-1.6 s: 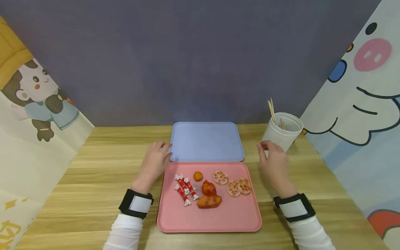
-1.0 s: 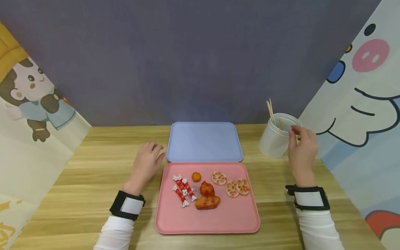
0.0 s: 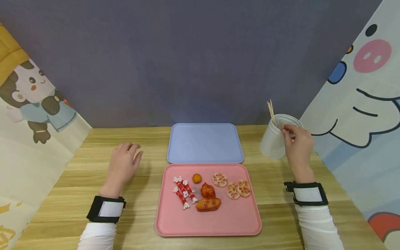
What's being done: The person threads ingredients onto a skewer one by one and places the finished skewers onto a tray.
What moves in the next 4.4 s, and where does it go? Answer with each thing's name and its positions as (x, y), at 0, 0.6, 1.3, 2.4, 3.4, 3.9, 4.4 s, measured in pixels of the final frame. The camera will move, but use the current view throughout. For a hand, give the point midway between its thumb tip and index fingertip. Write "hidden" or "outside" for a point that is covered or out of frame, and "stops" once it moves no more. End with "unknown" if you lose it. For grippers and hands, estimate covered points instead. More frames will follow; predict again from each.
thin bamboo skewer: hidden hidden (295, 131) (312, 130) (235, 149) (232, 151) (223, 141)
left hand: (141, 151) (138, 151) (152, 143) (177, 137) (220, 152) (220, 156) (221, 150)
right hand: (288, 128) (289, 129) (314, 119) (334, 127) (247, 147) (244, 149) (249, 142)

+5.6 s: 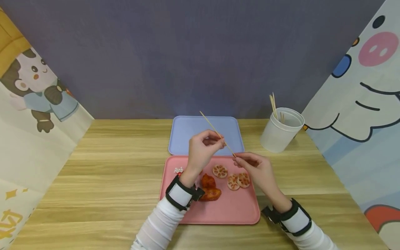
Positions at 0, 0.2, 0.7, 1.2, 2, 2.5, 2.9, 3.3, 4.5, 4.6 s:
thin bamboo skewer: (218, 135) (218, 134) (239, 129) (258, 130) (260, 129) (253, 127) (243, 127) (238, 125) (221, 128) (219, 130)
lotus root slice: (220, 172) (220, 172) (220, 172) (220, 172) (222, 171) (222, 166) (213, 152) (204, 142) (183, 120) (182, 119)
left hand: (226, 140) (226, 140) (225, 158) (226, 166) (227, 174) (227, 168) (216, 154) (208, 144) (187, 119) (185, 118)
right hand: (239, 158) (241, 157) (262, 151) (280, 153) (282, 152) (276, 149) (269, 145) (264, 143) (250, 145) (249, 148)

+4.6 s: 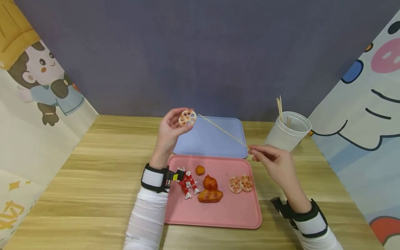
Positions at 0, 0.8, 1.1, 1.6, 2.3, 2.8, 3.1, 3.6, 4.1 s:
lotus root slice: (188, 119) (186, 116) (188, 117) (191, 120) (196, 123) (200, 125) (201, 126) (203, 126) (205, 125)
left hand: (190, 118) (188, 116) (189, 117) (193, 119) (198, 122) (203, 124) (204, 125) (207, 126) (202, 122)

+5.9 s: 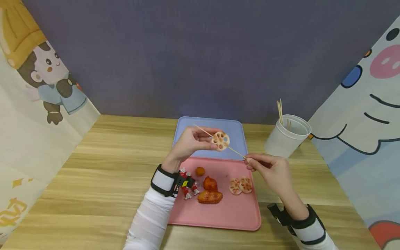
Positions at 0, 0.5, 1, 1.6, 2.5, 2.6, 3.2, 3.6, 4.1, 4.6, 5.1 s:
thin bamboo skewer: (221, 142) (219, 143) (216, 140) (217, 141) (253, 133) (255, 134) (266, 133) (265, 133) (265, 133) (262, 131) (249, 127)
lotus root slice: (220, 141) (220, 142) (230, 151) (232, 151) (268, 145) (269, 145) (279, 145) (279, 145) (279, 145) (276, 143) (264, 138)
lotus root slice: (246, 185) (246, 185) (246, 185) (246, 185) (246, 185) (246, 185) (246, 185) (253, 188) (253, 188) (251, 183) (235, 157)
left hand: (219, 141) (220, 142) (228, 149) (233, 151) (250, 177) (250, 181) (249, 185) (252, 187) (251, 189) (252, 185) (240, 160)
right hand: (249, 160) (249, 160) (244, 160) (246, 161) (281, 153) (283, 153) (293, 153) (294, 153) (293, 153) (289, 151) (276, 146)

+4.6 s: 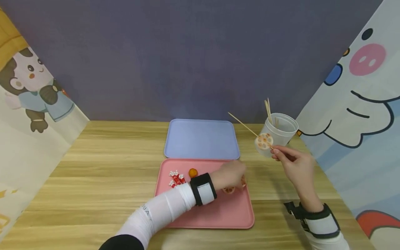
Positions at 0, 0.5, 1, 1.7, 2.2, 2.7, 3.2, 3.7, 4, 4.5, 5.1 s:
thin bamboo skewer: (251, 131) (238, 127) (226, 121) (216, 126) (215, 130) (211, 133) stops
lotus root slice: (264, 141) (253, 137) (241, 131) (232, 135) (232, 140) (230, 143) stops
lotus root slice: (242, 182) (225, 156) (202, 138) (180, 126) (176, 118) (174, 117) (177, 117) (180, 118) (181, 119) (181, 120) (190, 123)
left hand: (243, 184) (231, 160) (207, 139) (184, 125) (179, 115) (176, 116) (179, 116) (182, 117) (183, 118) (183, 119) (192, 122)
right hand: (277, 149) (265, 144) (254, 138) (246, 142) (246, 145) (244, 149) stops

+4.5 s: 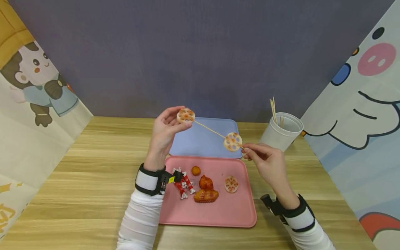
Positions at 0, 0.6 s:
lotus root slice: (186, 117) (195, 120)
left hand: (188, 116) (196, 119)

